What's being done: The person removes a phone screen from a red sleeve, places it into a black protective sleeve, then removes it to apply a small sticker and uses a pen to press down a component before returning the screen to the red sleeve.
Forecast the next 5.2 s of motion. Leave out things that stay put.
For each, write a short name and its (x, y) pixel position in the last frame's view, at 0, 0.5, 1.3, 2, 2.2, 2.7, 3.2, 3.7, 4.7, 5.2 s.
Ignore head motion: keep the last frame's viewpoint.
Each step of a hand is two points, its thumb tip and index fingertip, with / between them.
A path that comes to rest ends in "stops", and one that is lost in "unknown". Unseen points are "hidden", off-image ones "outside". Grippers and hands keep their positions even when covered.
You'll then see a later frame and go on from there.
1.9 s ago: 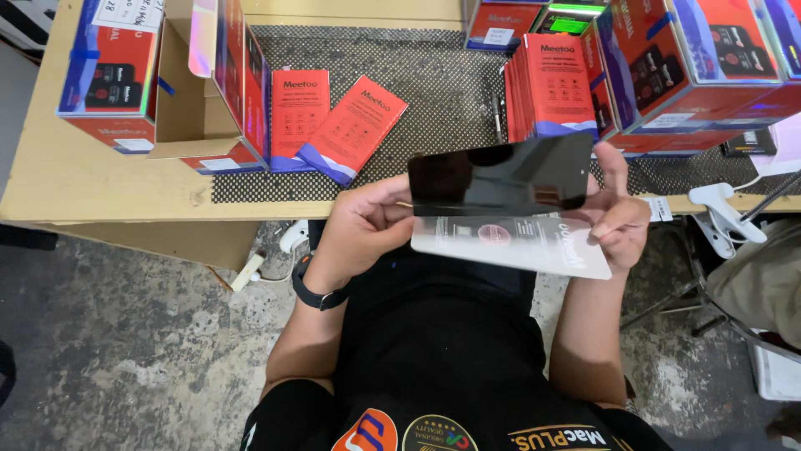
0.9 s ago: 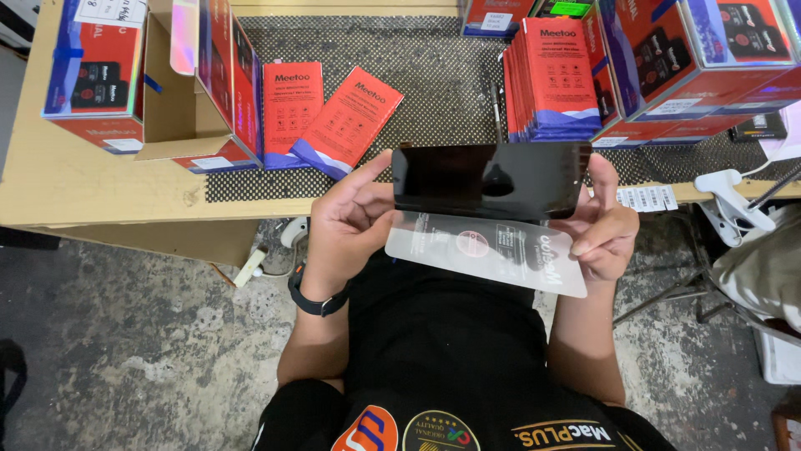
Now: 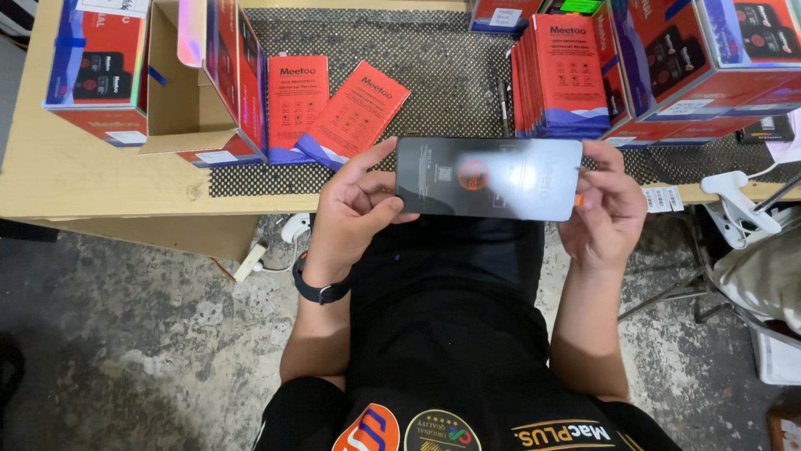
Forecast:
phone screen with copper-coloured back: (488, 178) (482, 187) (489, 193) (482, 200) (486, 196) (474, 109) (490, 120) (451, 112) (475, 123) (496, 119)
clear printed Meetoo protective film: (489, 179) (483, 188) (490, 172) (499, 186) (494, 195) (477, 104) (492, 118) (451, 110) (475, 123) (496, 119)
left hand: (402, 209)/(391, 149) (398, 210)/(399, 150) (413, 179)/(414, 191) (419, 182)/(415, 202) (416, 181)/(414, 203) (429, 175)/(425, 156) (448, 198)/(437, 185) (444, 194)/(423, 182) (455, 203)/(435, 187) (452, 196)/(437, 163)
right hand: (586, 206)/(594, 187) (575, 214)/(577, 212) (591, 159)/(592, 161) (604, 182)/(606, 187) (590, 211)/(594, 215) (516, 211)/(507, 174) (580, 116)/(566, 79) (455, 201)/(455, 176) (498, 165)/(461, 170) (476, 192)/(476, 174)

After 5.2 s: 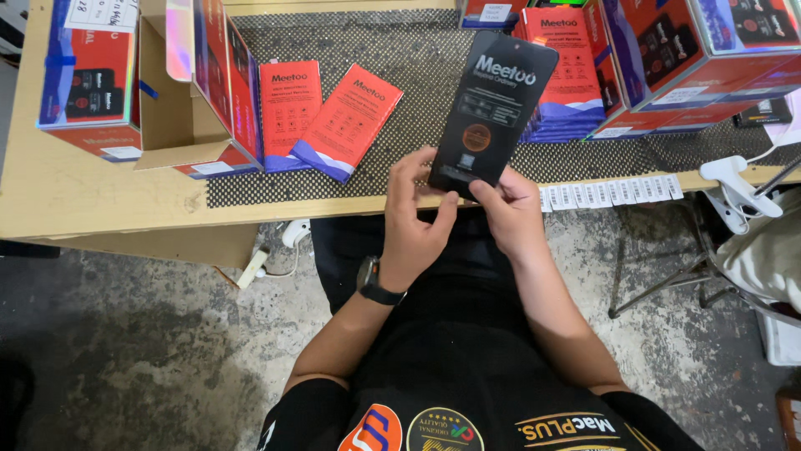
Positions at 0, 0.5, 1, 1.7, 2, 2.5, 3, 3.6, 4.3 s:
phone screen with copper-coloured back: (492, 116) (428, 129) (429, 138) (460, 155) (441, 147) (468, 169) (459, 192) (456, 191) (459, 206)
small white barcode sticker: (546, 200) (546, 200) (546, 200) (516, 245) (497, 242) (516, 224) (502, 227) (482, 198) (471, 217)
left hand: (452, 196)/(434, 164) (428, 193)/(431, 160) (439, 238)/(436, 162) (453, 231)/(445, 172) (457, 225)/(446, 168) (467, 232)/(451, 172) (450, 217)/(433, 173) (449, 216)/(455, 177) (435, 208)/(476, 199)
right hand: (475, 190)/(474, 172) (439, 242)/(443, 197) (539, 248)/(540, 215) (482, 253)/(489, 217) (471, 250)/(469, 205) (514, 246)/(488, 192) (509, 231)/(490, 217) (467, 206)/(490, 195) (483, 213)/(522, 175)

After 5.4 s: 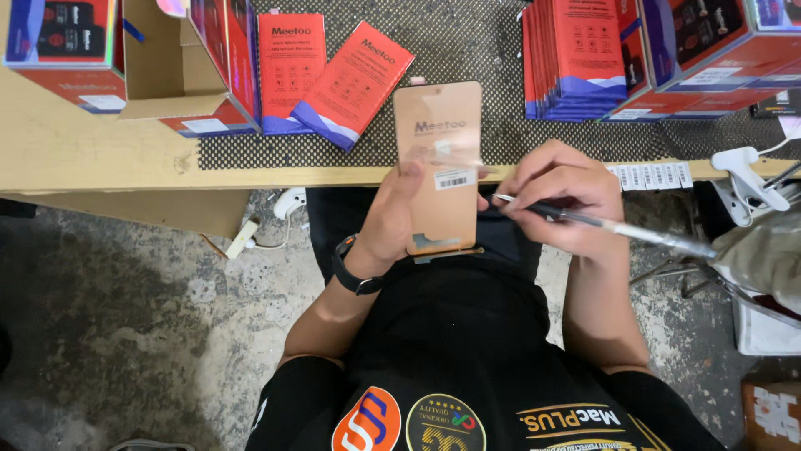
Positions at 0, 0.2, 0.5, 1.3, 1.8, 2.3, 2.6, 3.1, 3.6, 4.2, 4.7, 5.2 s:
phone screen with copper-coloured back: (439, 169) (454, 177) (461, 180) (467, 180) (471, 182) (473, 183) (473, 183) (457, 174) (427, 148) (438, 134) (524, 153) (588, 135)
clear printed Meetoo protective film: hidden hidden hidden hidden hidden hidden hidden hidden hidden hidden (524, 153) (588, 135)
red Meetoo sleeve: (354, 84) (354, 84) (354, 84) (354, 84) (354, 84) (354, 84) (354, 84) (354, 84) (354, 84) (354, 84) (354, 84) (382, 115)
pen with black grip: (606, 225) (599, 228) (604, 226) (608, 228) (615, 227) (620, 228) (621, 229) (544, 134) (507, 99) stops
small white barcode sticker: (454, 180) (466, 190) (472, 192) (477, 193) (480, 196) (482, 196) (482, 196) (470, 186) (441, 155) hidden hidden hidden
left hand: (423, 167)/(467, 166) (432, 171)/(471, 170) (451, 173)/(486, 172) (456, 177)/(482, 176) (459, 182)/(485, 183) (462, 185)/(491, 183) (458, 187)/(486, 183) (429, 180)/(473, 168) (433, 193)/(442, 140) (467, 187)/(436, 108) (472, 141)/(462, 88) (418, 147)/(397, 92)
right hand: (498, 224)/(512, 212) (489, 217)/(507, 208) (494, 213)/(514, 211) (497, 209)/(517, 212) (503, 211)/(521, 212) (505, 211)/(523, 214) (507, 214)/(526, 215) (507, 187)/(536, 203) (499, 187)/(501, 179) (462, 234)/(473, 182) (508, 198)/(524, 165) (558, 182)/(600, 138)

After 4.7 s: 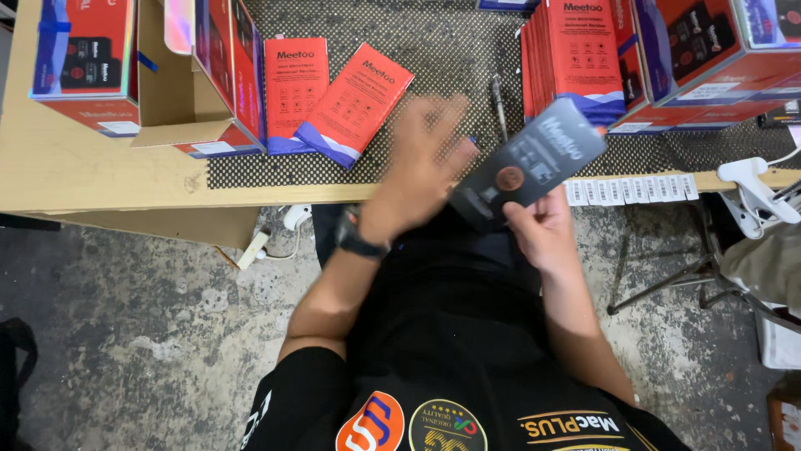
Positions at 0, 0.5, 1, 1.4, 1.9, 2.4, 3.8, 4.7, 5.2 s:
phone screen with copper-coloured back: (527, 165) (590, 148) (625, 137) (629, 150) (536, 193) hidden hidden hidden hidden
clear printed Meetoo protective film: (527, 165) (590, 148) (625, 137) (629, 150) (536, 193) hidden hidden hidden hidden
red Meetoo sleeve: (354, 105) (384, 131) (441, 179) (456, 184) (482, 190) (512, 151) (589, 43) stops
red Meetoo sleeve: (297, 95) (297, 95) (297, 95) (297, 95) (297, 95) (297, 95) (297, 95) (423, 153) (452, 162)
left hand: (473, 156)/(462, 104) (421, 160)/(399, 108) (471, 214)/(474, 136) (486, 219)/(488, 145) (507, 229)/(501, 146) (529, 190)/(486, 90) (407, 130)/(385, 98) (436, 199)/(426, 121) (461, 206)/(459, 145)
right hand: (511, 210)/(527, 177) (561, 195)/(602, 150) (581, 189)/(645, 137) (572, 200)/(641, 159) (547, 232)/(568, 181) (485, 228)/(493, 209) (600, 131)/(612, 100) (489, 167)/(485, 175) (489, 185)/(485, 193)

